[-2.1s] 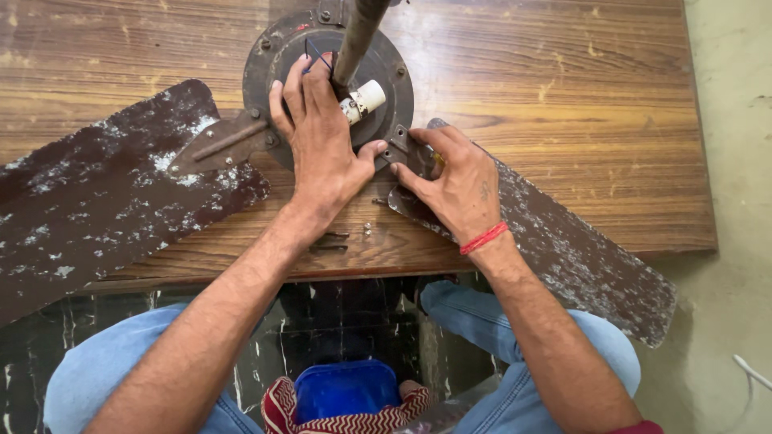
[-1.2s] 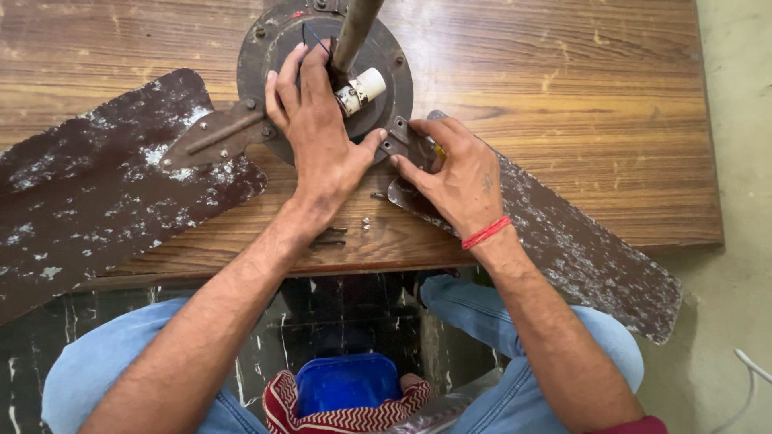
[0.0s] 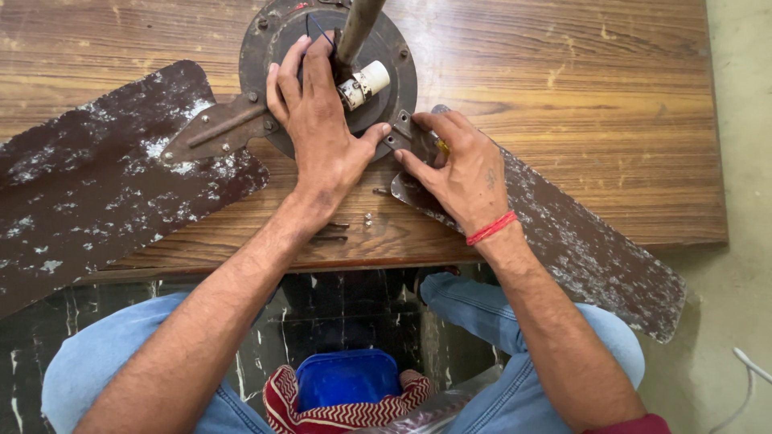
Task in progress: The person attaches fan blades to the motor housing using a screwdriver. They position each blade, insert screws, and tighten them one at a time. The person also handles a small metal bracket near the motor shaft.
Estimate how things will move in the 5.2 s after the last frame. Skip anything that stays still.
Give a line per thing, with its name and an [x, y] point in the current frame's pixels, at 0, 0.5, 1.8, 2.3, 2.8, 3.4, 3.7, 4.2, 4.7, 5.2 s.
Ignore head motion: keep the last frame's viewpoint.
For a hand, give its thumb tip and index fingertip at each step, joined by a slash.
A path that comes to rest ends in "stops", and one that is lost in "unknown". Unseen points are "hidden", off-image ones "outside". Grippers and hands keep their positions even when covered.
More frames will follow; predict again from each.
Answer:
yellow screwdriver: [442, 145] [443, 143] hidden hidden hidden [467, 136] [454, 129] [445, 126] [443, 131] [440, 129]
small metal screw: [368, 223] [368, 223] [368, 223] hidden hidden [415, 132] [414, 113] [404, 113] stops
right hand: [397, 155]/[417, 121] [397, 155]/[417, 122] [387, 191]/[380, 179] [380, 226]/[379, 225] [385, 228]/[366, 226] [429, 139]/[426, 128] [421, 118]/[416, 106] [410, 119]/[414, 110] [409, 120]/[407, 111] [414, 116]/[412, 107]

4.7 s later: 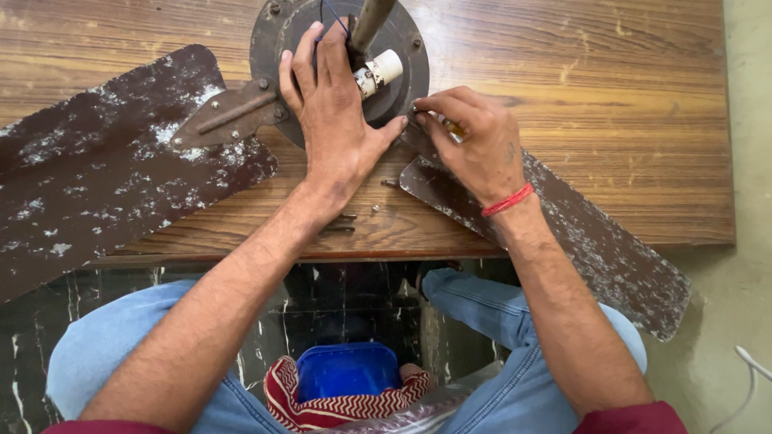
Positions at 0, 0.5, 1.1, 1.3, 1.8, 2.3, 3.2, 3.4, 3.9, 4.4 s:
yellow screwdriver: [454, 127] [451, 124] [452, 124] [448, 126] [453, 125] [457, 122] [464, 91] [462, 90] [448, 96] [448, 95]
right hand: [420, 115]/[419, 105] [425, 111]/[424, 101] [417, 112]/[424, 105] [417, 113]/[418, 105] [425, 111]/[422, 101] [419, 114]/[432, 104] [470, 81]/[477, 68] [467, 85]/[472, 76] [462, 88]/[461, 88] [457, 88]/[457, 92]

